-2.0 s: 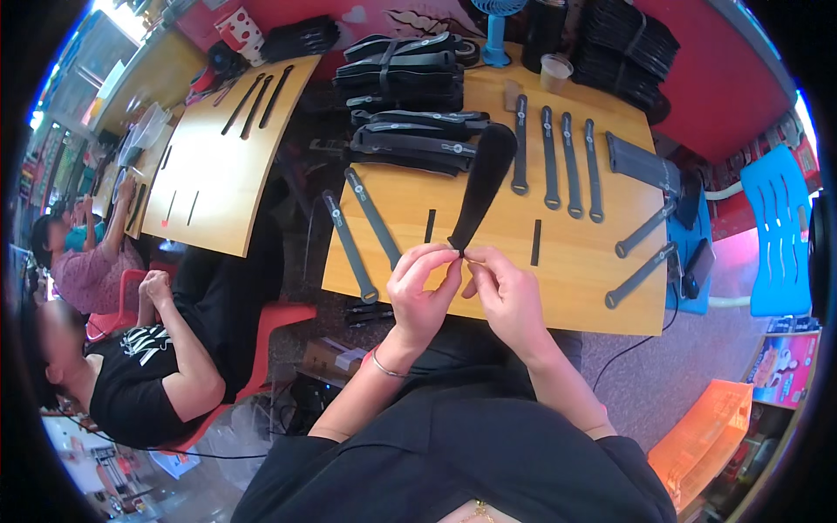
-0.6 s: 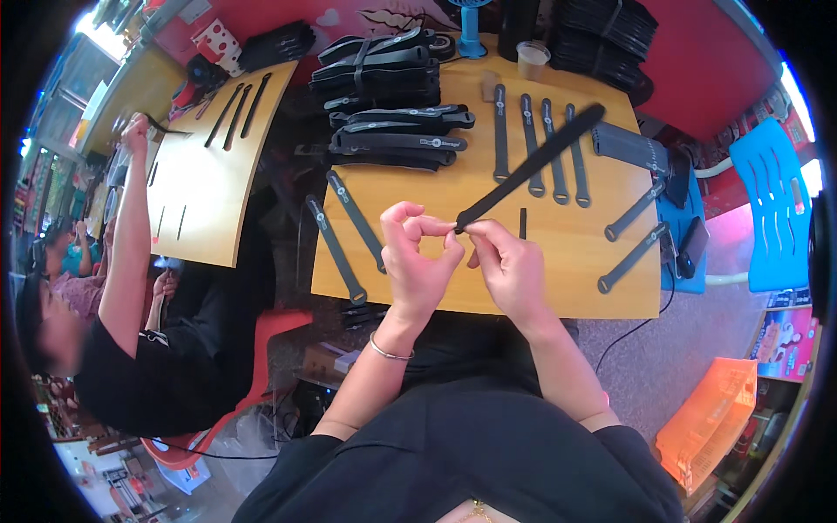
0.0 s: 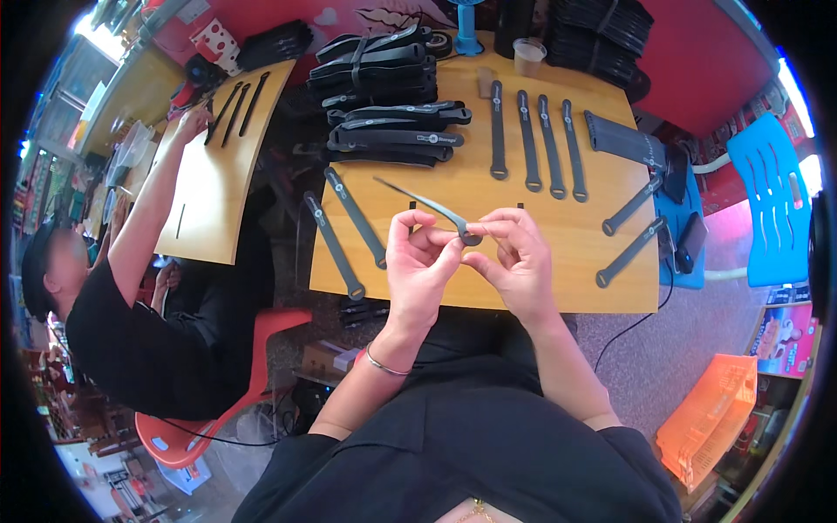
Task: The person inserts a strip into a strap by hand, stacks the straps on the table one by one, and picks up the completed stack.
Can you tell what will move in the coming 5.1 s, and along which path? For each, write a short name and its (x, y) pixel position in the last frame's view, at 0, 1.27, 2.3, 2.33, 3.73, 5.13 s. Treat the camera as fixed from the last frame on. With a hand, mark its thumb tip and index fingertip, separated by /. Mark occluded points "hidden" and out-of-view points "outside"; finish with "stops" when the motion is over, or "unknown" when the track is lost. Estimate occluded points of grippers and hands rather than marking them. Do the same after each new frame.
gray hook-and-loop strap: (429, 205) (402, 166) (371, 204) (367, 204) (484, 225) (494, 278)
gray hook-and-loop strap: (429, 205) (402, 166) (371, 204) (367, 204) (484, 225) (579, 225)
left hand: (463, 236)/(435, 214) (480, 243)/(454, 229) (434, 259)/(425, 275) (434, 260)/(425, 275) (482, 278)/(458, 271) (447, 303)/(447, 325)
right hand: (467, 251)/(477, 220) (480, 234)/(483, 230) (451, 255)/(457, 254) (451, 256)/(457, 254) (464, 262)/(474, 264) (630, 193)/(622, 183)

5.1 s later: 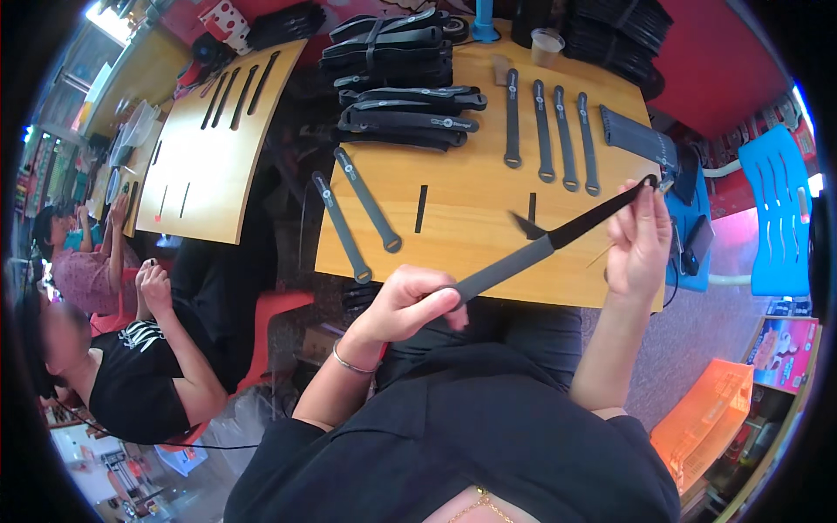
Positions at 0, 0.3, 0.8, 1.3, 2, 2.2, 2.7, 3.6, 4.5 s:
gray hook-and-loop strap: (504, 268) (505, 229) (482, 279) (495, 311) (463, 315) (334, 275) (419, 251) (379, 333) (432, 467)
gray hook-and-loop strap: (591, 218) (561, 231) (486, 309) (485, 345) (784, 280) (773, 263) (702, 275) hidden hidden
thin wooden stick: (605, 251) (613, 249) hidden hidden (715, 298) hidden hidden hidden hidden
left hand: (455, 292)/(454, 314) (488, 303)/(496, 270) (500, 299)/(520, 292) (495, 317)/(514, 322) (432, 340)/(437, 358) (343, 287)/(370, 303) (421, 275)/(452, 288) (177, 224)/(219, 347) (174, 311)/(212, 398)
right hand: (643, 190)/(636, 180) (608, 225)/(599, 220) (508, 354)/(502, 341) (507, 348)/(498, 333) (773, 273)/(771, 259) (792, 301)/(792, 289) (708, 286)/(712, 269) (669, 287)/(667, 267) (653, 277)/(650, 264)

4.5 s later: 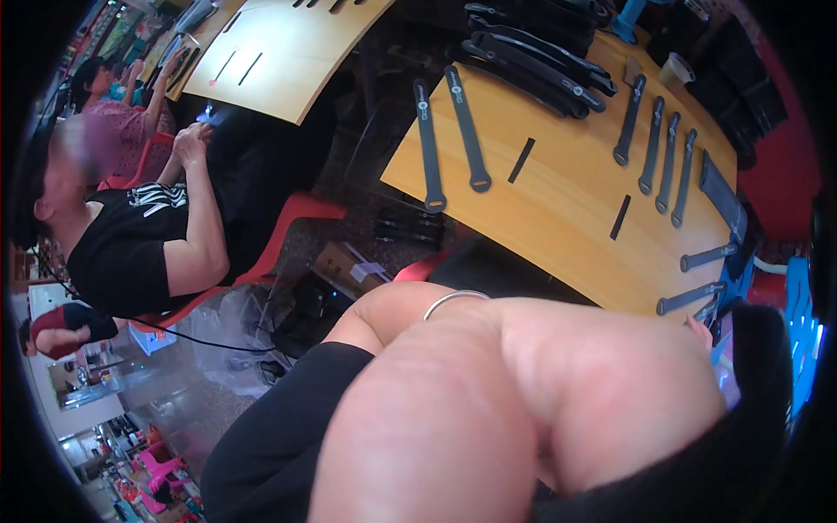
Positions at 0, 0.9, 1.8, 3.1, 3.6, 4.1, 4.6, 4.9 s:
gray hook-and-loop strap: (732, 438) (731, 398) hidden (597, 211) (583, 164) (579, 164) stops
left hand: (238, 94)/(238, 284) (467, 40)/(436, 267) (465, 355)/(413, 473) (544, 190)/(551, 189) (530, 137)/(534, 127) (522, 136)/(519, 126) stops
right hand: (692, 325)/(695, 312) (704, 318)/(705, 306) (713, 211)/(713, 206) (646, 242)/(647, 228) (637, 208)/(639, 204) (633, 202)/(641, 200) stops

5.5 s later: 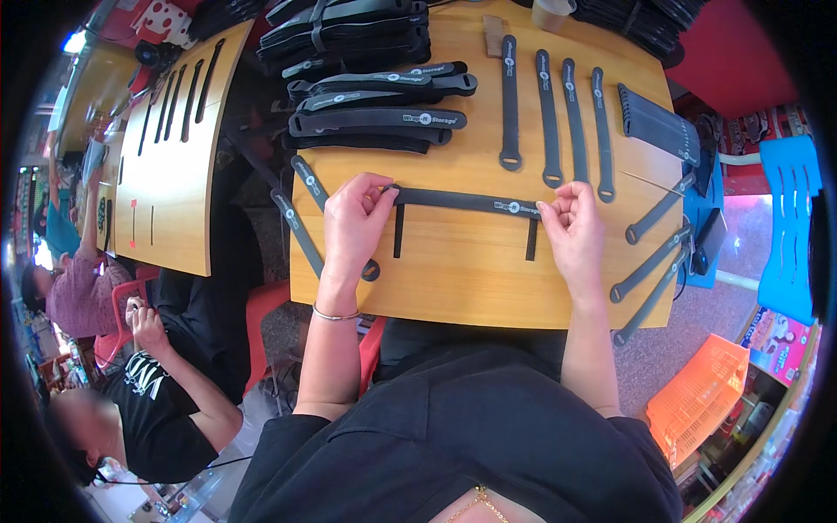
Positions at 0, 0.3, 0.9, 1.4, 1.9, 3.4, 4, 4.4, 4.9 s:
gray hook-and-loop strap: (301, 235) (301, 235) (301, 235) (301, 235) (301, 235) (394, 266) (464, 295) (487, 264) (470, 223)
left hand: (396, 192)/(390, 182) (395, 192)/(389, 182) (397, 191)/(390, 183) (394, 191)/(385, 178) (446, 231)/(450, 190) (383, 278)/(394, 272) (418, 292)/(417, 286) (435, 297)/(443, 287) (389, 212)/(397, 199)
right hand: (544, 201)/(562, 190) (543, 201)/(562, 190) (543, 202)/(561, 192) (555, 198)/(565, 186) (476, 255)/(488, 202) (525, 271)/(532, 231) (551, 273)/(551, 265) (572, 256)/(574, 248) (562, 229)/(564, 222)

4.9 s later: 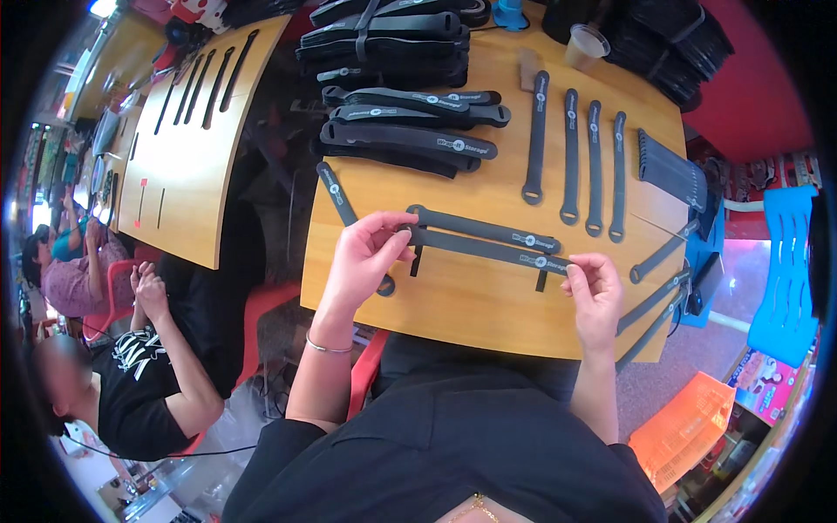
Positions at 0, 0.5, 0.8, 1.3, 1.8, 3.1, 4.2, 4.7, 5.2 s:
gray hook-and-loop strap: (487, 250) (484, 237) stops
left hand: (410, 231)/(419, 219) (406, 220)/(407, 210) stops
right hand: (572, 264)/(574, 257) (565, 257)/(568, 247) (564, 253)/(573, 239) (564, 253)/(573, 245) (563, 252)/(573, 244) (562, 250)/(571, 244) (554, 247)/(568, 240) stops

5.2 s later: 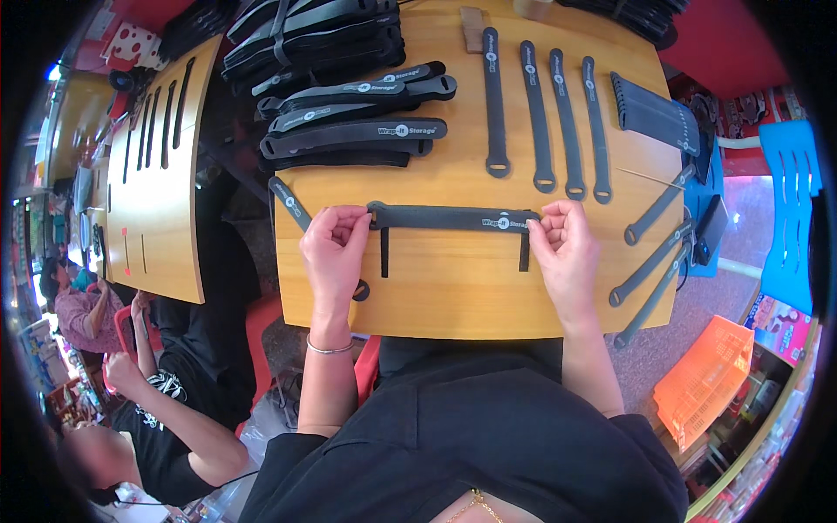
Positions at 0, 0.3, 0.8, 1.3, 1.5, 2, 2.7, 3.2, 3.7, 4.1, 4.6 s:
gray hook-and-loop strap: (299, 216) (299, 216) (299, 216) (299, 216) (299, 216) (299, 216) (299, 216) (299, 216) (299, 216) (299, 216) (264, 237)
left hand: (368, 215)/(365, 209) (366, 214)/(363, 211) (368, 214)/(365, 210) (369, 215)/(364, 211) (370, 215)/(365, 211) (437, 248)/(423, 212) (523, 274)/(508, 210) (548, 275)/(536, 209) (486, 252)/(452, 192) (359, 222)/(279, 199) (267, 251)/(266, 244)
right hand: (534, 219)/(549, 209) (532, 219)/(549, 208) (534, 218)/(549, 207) (534, 218)/(550, 207) (534, 218)/(549, 207) (532, 218)/(549, 206) (544, 212)/(556, 200) (558, 203)/(566, 192) (519, 226)/(505, 214) (527, 215)/(522, 208) (533, 215)/(527, 207)

